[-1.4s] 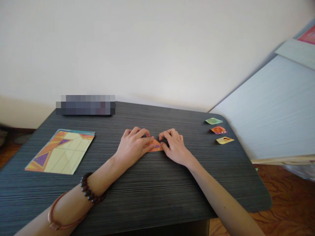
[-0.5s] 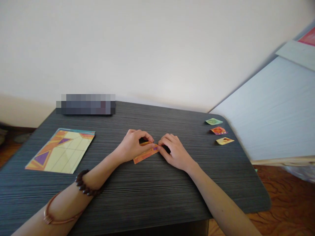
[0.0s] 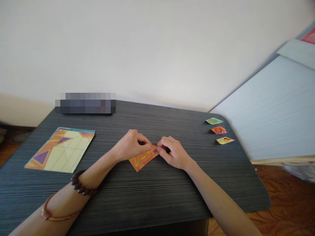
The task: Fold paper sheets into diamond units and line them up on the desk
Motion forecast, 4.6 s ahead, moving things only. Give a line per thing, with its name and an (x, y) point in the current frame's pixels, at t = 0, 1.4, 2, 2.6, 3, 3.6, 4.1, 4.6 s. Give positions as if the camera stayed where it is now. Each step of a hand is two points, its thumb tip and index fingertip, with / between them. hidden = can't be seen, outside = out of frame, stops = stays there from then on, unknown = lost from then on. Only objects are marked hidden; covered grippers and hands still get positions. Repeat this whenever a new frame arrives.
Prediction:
orange and purple folded paper: (143, 157) (144, 159) (146, 158) (146, 158) (143, 160) (146, 154) (151, 136) (154, 134)
left hand: (149, 145)/(150, 151) (152, 148)/(154, 153) (150, 145)/(153, 153) (147, 146)/(150, 153) (149, 147)/(147, 154) (154, 144)/(153, 151) (147, 129)/(143, 127) (148, 134)/(150, 131)
right hand: (159, 149)/(159, 152) (160, 151)/(161, 155) (162, 150)/(163, 155) (162, 151)/(163, 156) (163, 150)/(162, 156) (161, 146)/(163, 150) (153, 152)/(154, 140) (162, 144)/(158, 143)

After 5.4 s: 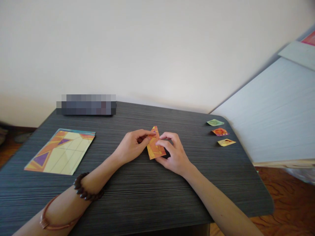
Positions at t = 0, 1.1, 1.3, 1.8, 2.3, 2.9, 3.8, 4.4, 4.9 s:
orange and purple folded paper: (155, 145) (155, 135) stops
left hand: (152, 138)/(156, 135) (150, 147)/(158, 141) (150, 149)/(156, 142) (150, 150)/(157, 141) (151, 149)/(161, 141) stops
right hand: (158, 153)/(156, 145) (164, 140)/(164, 138) (164, 139)/(164, 139) (163, 138)/(167, 139) (164, 137)/(166, 139) (165, 139)/(166, 139) (167, 139)/(167, 139) stops

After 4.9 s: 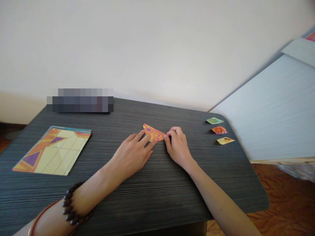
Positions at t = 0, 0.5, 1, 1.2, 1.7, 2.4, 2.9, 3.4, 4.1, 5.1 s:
left hand: (152, 150)/(159, 141) (152, 143)/(151, 144) (154, 143)/(150, 144) (154, 143)/(151, 144) (152, 142)/(152, 141) (152, 141)/(150, 143) (151, 143)/(153, 143) (148, 147)/(154, 143) (148, 150)/(156, 142) (147, 150)/(154, 142)
right hand: (167, 136)/(166, 137) (164, 141)/(164, 141) (164, 140)/(164, 141) (163, 138)/(164, 141) (163, 142)/(163, 143) (162, 139)/(164, 141) (162, 139)/(165, 141) (163, 138)/(165, 141) (161, 140)/(164, 139) (167, 139)/(165, 137)

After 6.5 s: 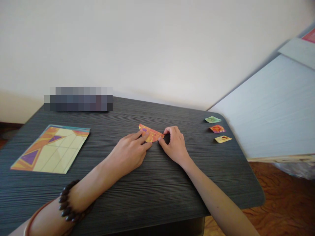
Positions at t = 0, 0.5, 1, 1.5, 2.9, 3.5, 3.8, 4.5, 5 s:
orange and purple folded paper: (151, 134) (154, 143) (153, 143) (152, 144) (154, 146) (153, 147) (154, 146) (152, 146) (154, 143)
left hand: (145, 148)/(151, 145) (150, 142)/(152, 133) (149, 141)/(149, 139) (146, 140)/(150, 140) (150, 147)/(146, 148) (151, 144)/(150, 140) (151, 139)/(154, 137) (154, 143)/(153, 143) (152, 144)/(152, 142)
right hand: (162, 139)/(164, 135) (157, 141)/(156, 135) (158, 144)/(156, 138) (158, 142)/(156, 139) (163, 141)/(160, 139) (159, 145)/(159, 143) (160, 141)/(158, 142) (158, 145)/(157, 139) (161, 143)/(161, 138)

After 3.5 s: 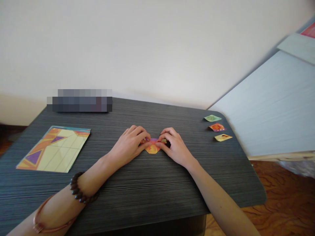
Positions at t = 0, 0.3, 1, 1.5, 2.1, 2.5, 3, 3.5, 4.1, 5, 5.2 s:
orange and purple folded paper: (153, 146) (153, 145) (152, 145) (153, 142) (151, 145) (152, 147) (155, 147) (156, 149) (153, 149) (145, 145) (149, 147)
left hand: (150, 143)/(149, 139) (149, 137)/(153, 136) (153, 142)/(152, 142) (151, 142)/(151, 141) (152, 142)/(151, 143) (147, 144)/(151, 144) (145, 146)/(155, 142) (143, 149)/(156, 143) (151, 145)/(152, 146) (144, 141)/(145, 143) (146, 142)/(147, 143)
right hand: (158, 144)/(159, 142) (159, 140)/(157, 141) (157, 144)/(156, 138) (160, 141)/(160, 137) (157, 144)/(156, 143) (157, 144)/(156, 147) (161, 147)/(161, 148) (164, 146)/(165, 147) (158, 147)/(158, 149) (170, 149)/(166, 155) (167, 145)/(161, 149)

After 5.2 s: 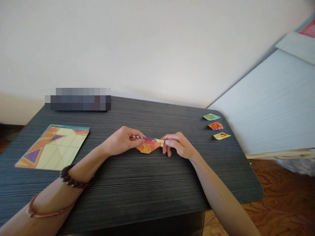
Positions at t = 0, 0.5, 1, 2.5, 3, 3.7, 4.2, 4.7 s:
orange and purple folded paper: (148, 145) (149, 147) (153, 136) (152, 133) stops
left hand: (145, 140)/(146, 142) (145, 141)/(146, 142) (147, 136)/(147, 135) (143, 138)/(146, 136) (144, 136)/(143, 136) (144, 133)/(141, 133) (143, 132)/(142, 133) (141, 130)/(145, 129)
right hand: (166, 143)/(161, 147) (165, 148)/(158, 153) (164, 138)/(160, 138) (161, 139)/(161, 137) (163, 136)/(162, 136) stops

